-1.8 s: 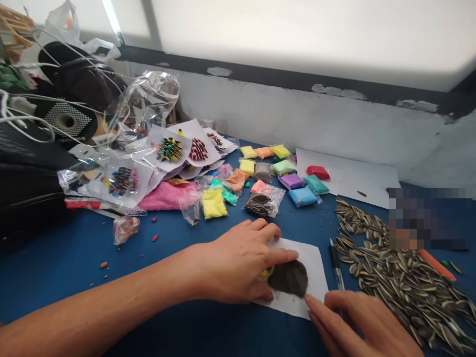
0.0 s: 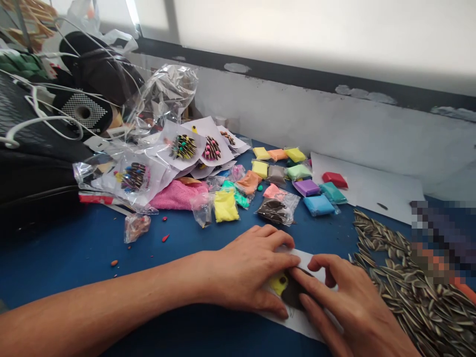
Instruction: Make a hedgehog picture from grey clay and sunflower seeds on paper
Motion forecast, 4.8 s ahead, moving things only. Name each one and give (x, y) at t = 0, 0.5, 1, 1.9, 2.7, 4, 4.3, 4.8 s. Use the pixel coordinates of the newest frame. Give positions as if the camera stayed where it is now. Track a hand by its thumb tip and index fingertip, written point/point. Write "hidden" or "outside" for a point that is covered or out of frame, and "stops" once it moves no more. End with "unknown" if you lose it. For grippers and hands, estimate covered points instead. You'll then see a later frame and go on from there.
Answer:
left hand: (289, 322)/(305, 272) (290, 322)/(301, 272) (285, 320)/(298, 270) (286, 320)/(299, 269) (286, 319)/(297, 268) (285, 319)/(303, 271) (282, 318)/(305, 273) (283, 315)/(307, 282)
right hand: (307, 297)/(293, 269) (312, 308)/(296, 277) (311, 301)/(295, 270) (308, 292)/(298, 264) (314, 306)/(298, 275) (331, 310)/(318, 279) (337, 320)/(323, 282) (343, 328)/(328, 289)

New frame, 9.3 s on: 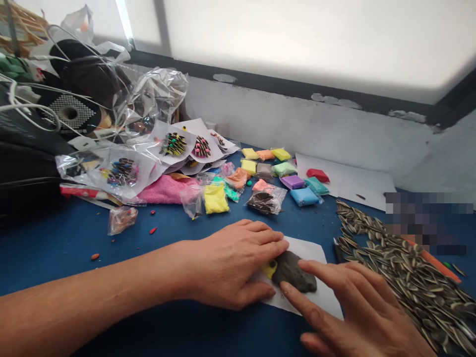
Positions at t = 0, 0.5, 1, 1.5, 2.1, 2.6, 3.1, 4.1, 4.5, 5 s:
left hand: (274, 294)/(290, 253) (273, 295)/(291, 249) (274, 297)/(291, 247) (274, 298)/(290, 251) (273, 297)/(297, 254) (269, 304)/(301, 247) (270, 302)/(303, 249) (274, 303)/(300, 248) (271, 302)/(301, 254) (271, 303)/(303, 257)
right hand: (313, 322)/(287, 291) (298, 330)/(279, 282) (309, 307)/(295, 271) (316, 293)/(300, 265) (317, 287)/(300, 259) (323, 291)/(306, 262) (320, 289)/(303, 257) (322, 296)/(307, 262) (325, 282)/(311, 255) (324, 289)/(308, 259)

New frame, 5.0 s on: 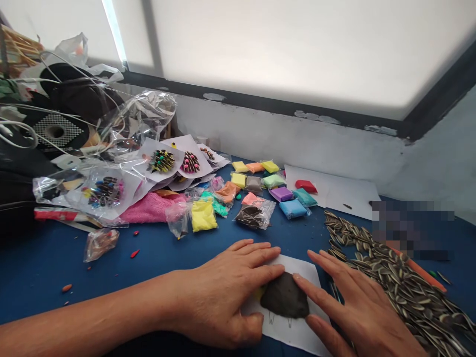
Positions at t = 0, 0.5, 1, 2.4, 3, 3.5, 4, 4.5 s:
left hand: (257, 329)/(290, 273) (255, 326)/(290, 274) (254, 326)/(292, 272) (278, 343)/(286, 263) (279, 344)/(286, 262) (277, 343)/(288, 262) (274, 341)/(289, 264) (270, 336)/(290, 262)
right hand: (312, 307)/(296, 275) (311, 317)/(300, 282) (312, 312)/(297, 273) (317, 316)/(299, 276) (309, 307)/(293, 266) (316, 319)/(301, 276) (318, 327)/(307, 279) (321, 328)/(307, 286)

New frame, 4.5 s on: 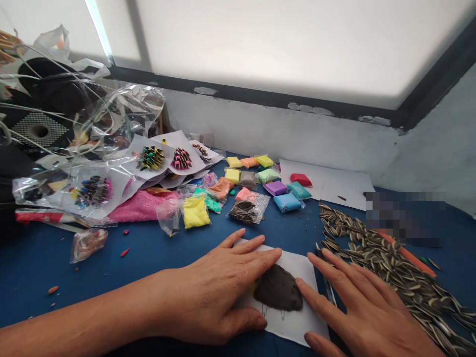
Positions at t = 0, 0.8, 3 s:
right hand: (313, 318)/(300, 277) (310, 332)/(297, 279) (312, 340)/(298, 296)

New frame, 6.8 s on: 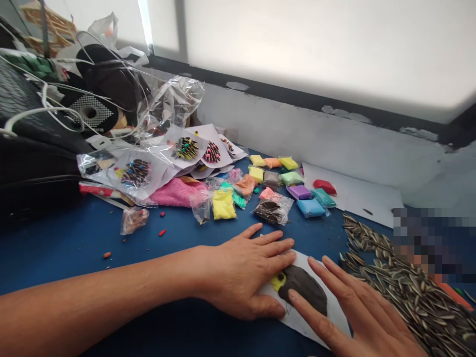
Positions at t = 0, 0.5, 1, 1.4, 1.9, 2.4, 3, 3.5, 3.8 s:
left hand: (287, 318)/(301, 257) (289, 321)/(301, 257) (291, 324)/(299, 255) (293, 325)/(293, 247) (295, 326)/(295, 248) (296, 329)/(300, 254) (297, 327)/(302, 255) (300, 328)/(298, 248) (298, 327)/(296, 249)
right hand: (308, 342)/(291, 291) (300, 337)/(288, 289) (302, 322)/(293, 277) (304, 320)/(292, 275) (305, 309)/(293, 268) (305, 299)/(296, 262) (318, 313)/(309, 269) (304, 302)/(300, 270) (302, 298)/(296, 269)

